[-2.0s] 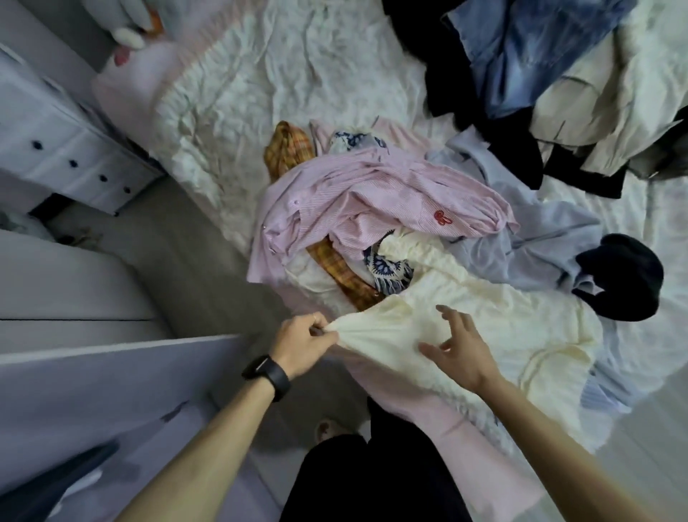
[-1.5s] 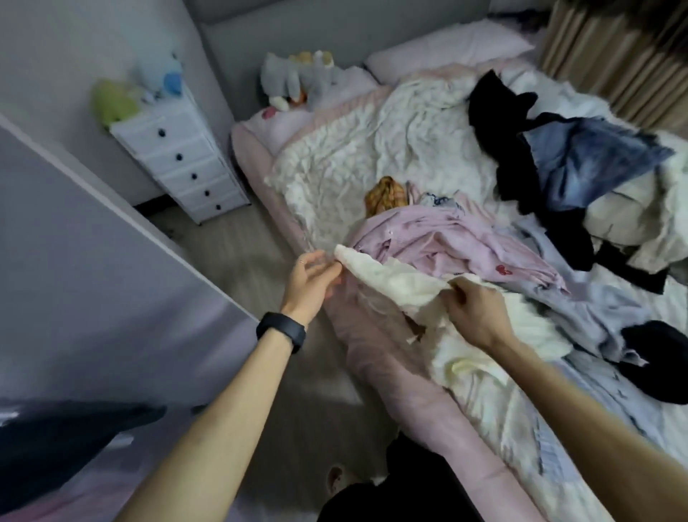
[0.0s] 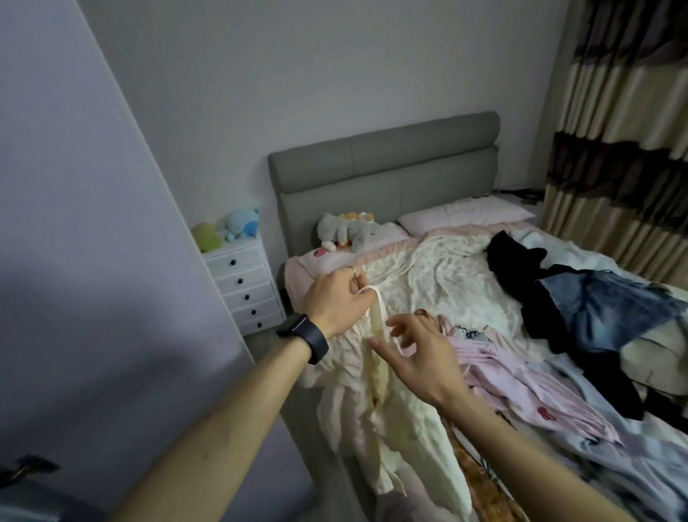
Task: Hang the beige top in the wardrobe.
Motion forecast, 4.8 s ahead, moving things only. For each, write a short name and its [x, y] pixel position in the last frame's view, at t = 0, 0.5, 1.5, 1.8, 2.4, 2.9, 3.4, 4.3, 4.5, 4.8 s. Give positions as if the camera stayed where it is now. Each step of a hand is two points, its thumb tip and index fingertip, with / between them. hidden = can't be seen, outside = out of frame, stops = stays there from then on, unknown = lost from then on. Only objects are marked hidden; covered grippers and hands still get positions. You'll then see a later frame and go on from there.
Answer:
beige short-sleeved top: [382, 409] [336, 442] outside outside outside outside outside hidden hidden hidden
left hand: [368, 290]/[360, 296] [277, 372]/[268, 379] outside outside outside outside unknown
right hand: [372, 339]/[385, 329] [388, 374]/[387, 372] [202, 486]/[239, 494] outside outside outside unknown

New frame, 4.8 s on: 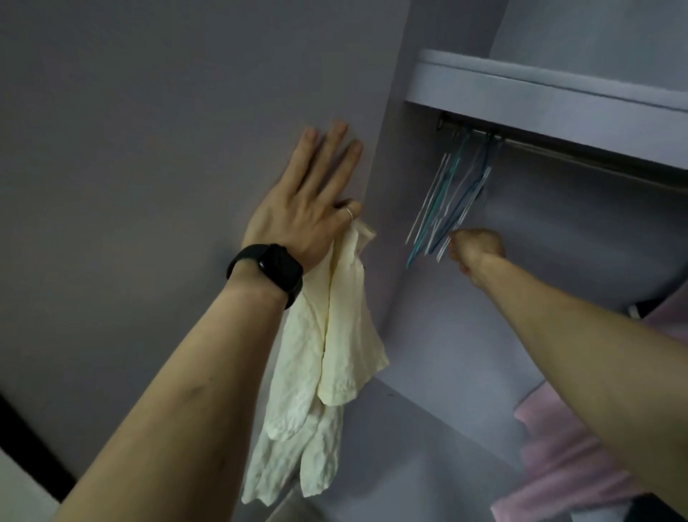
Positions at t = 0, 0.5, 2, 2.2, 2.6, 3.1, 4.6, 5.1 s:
beige short-sleeved top: [317, 361] [331, 358] outside outside outside outside outside outside
white wire hanger: [464, 213] [542, 192] [657, 459] [596, 423] outside outside outside outside
left hand: [350, 213]/[357, 194] [334, 211]/[339, 208] [488, 433]/[492, 435] [498, 418]/[507, 414] [537, 437]/[563, 428] [612, 425]/[602, 421] outside outside
right hand: [450, 233]/[447, 244] [540, 194]/[530, 218] outside outside outside [639, 407]/[599, 465] outside outside

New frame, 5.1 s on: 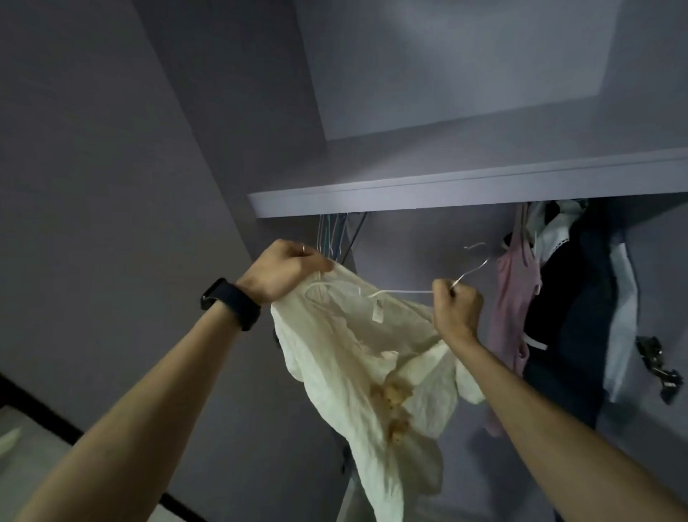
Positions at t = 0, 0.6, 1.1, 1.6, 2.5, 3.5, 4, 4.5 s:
beige short-sleeved top: [371, 371] [393, 386] [404, 401] [360, 425] [368, 403] [372, 408] [352, 419] [389, 431]
white wire hanger: [419, 312] [425, 317] [393, 317] [361, 350] [327, 346] [346, 348] [340, 352] [383, 356]
left hand: [333, 263]/[331, 275] [307, 286]/[298, 297] [360, 310]/[352, 305] [355, 321]/[351, 333] [332, 309]/[334, 324] [354, 314]/[356, 330] [346, 319]/[350, 334] [394, 326]/[387, 337]
right hand: [440, 281]/[440, 308] [425, 280]/[444, 296] [373, 273]/[401, 295] [413, 330]/[416, 352] [486, 335]/[480, 334] [439, 334]/[433, 309] [429, 341]/[424, 319] [432, 387]/[440, 385]

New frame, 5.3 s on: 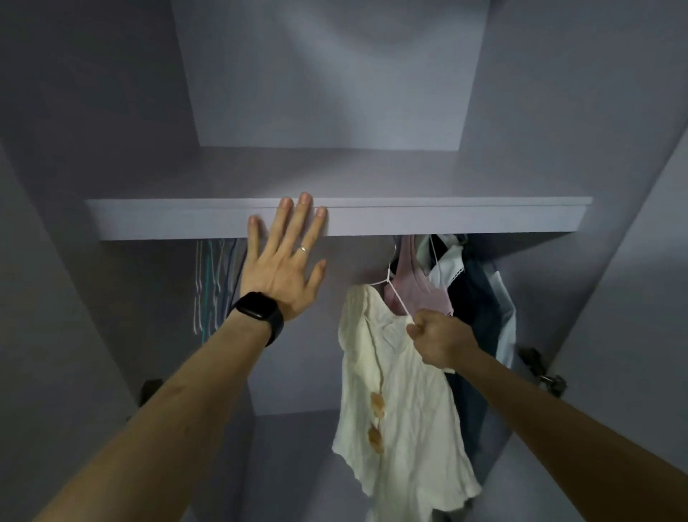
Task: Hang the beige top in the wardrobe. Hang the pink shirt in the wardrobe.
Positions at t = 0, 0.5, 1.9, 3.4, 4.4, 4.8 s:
beige short-sleeved top: [403, 404] [402, 348] [402, 306] stops
white wire hanger: [396, 307] [395, 280] [415, 253] hidden hidden hidden
left hand: [323, 260]/[316, 208] [333, 245]/[320, 202] [333, 269]/[317, 206] outside outside unknown
right hand: [410, 323]/[421, 333] [405, 297]/[408, 300] [439, 277]/[447, 266] unknown

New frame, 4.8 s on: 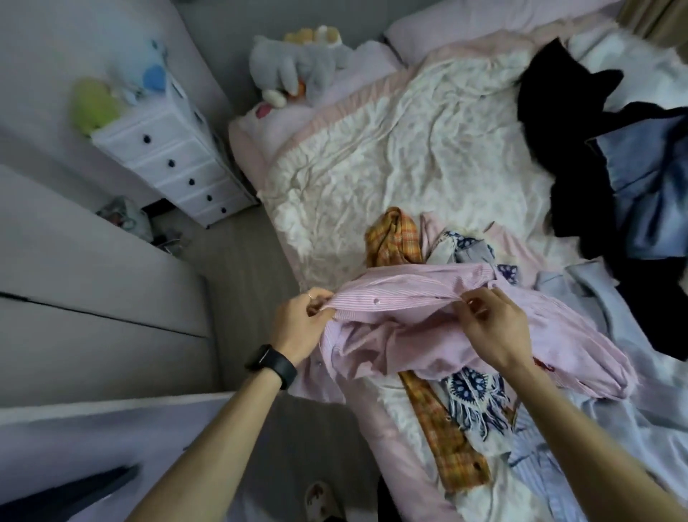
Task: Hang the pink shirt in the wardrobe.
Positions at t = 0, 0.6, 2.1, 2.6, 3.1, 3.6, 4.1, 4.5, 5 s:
pink striped shirt: [451, 328] outside outside hidden hidden hidden hidden hidden hidden
left hand: [333, 310]/[338, 304] outside outside unknown
right hand: [458, 301]/[461, 301] outside/[224, 452] outside unknown

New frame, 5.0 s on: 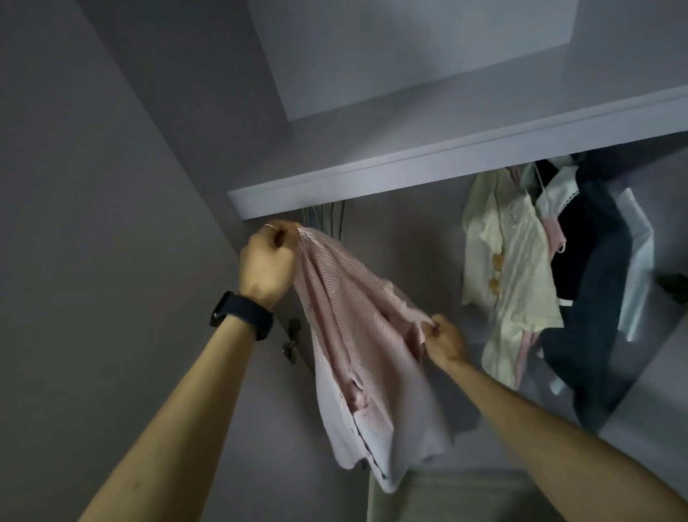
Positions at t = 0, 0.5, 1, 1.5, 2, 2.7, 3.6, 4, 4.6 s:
pink striped shirt: [368, 361] [419, 382] [438, 384] [380, 399] [331, 392] [310, 398] [343, 410] [430, 466] [537, 490]
white wire hanger: hidden hidden hidden hidden hidden [335, 238] [413, 289] [435, 349] [513, 359]
left hand: [289, 229]/[304, 231] [306, 325]/[304, 330] [389, 291]/[395, 292] [379, 311]/[372, 310] [291, 327]/[280, 316] [254, 310]/[243, 294] [303, 338]/[295, 332] [404, 373]/[407, 356] [457, 376]/[462, 354]
right hand: [426, 326]/[427, 333] [521, 275]/[527, 276] [437, 293]/[433, 292] [378, 302]/[372, 304] [362, 284]/[361, 284] [334, 256]/[354, 246] [455, 307]/[478, 339] [520, 376]/[573, 400] [501, 293]/[503, 317]

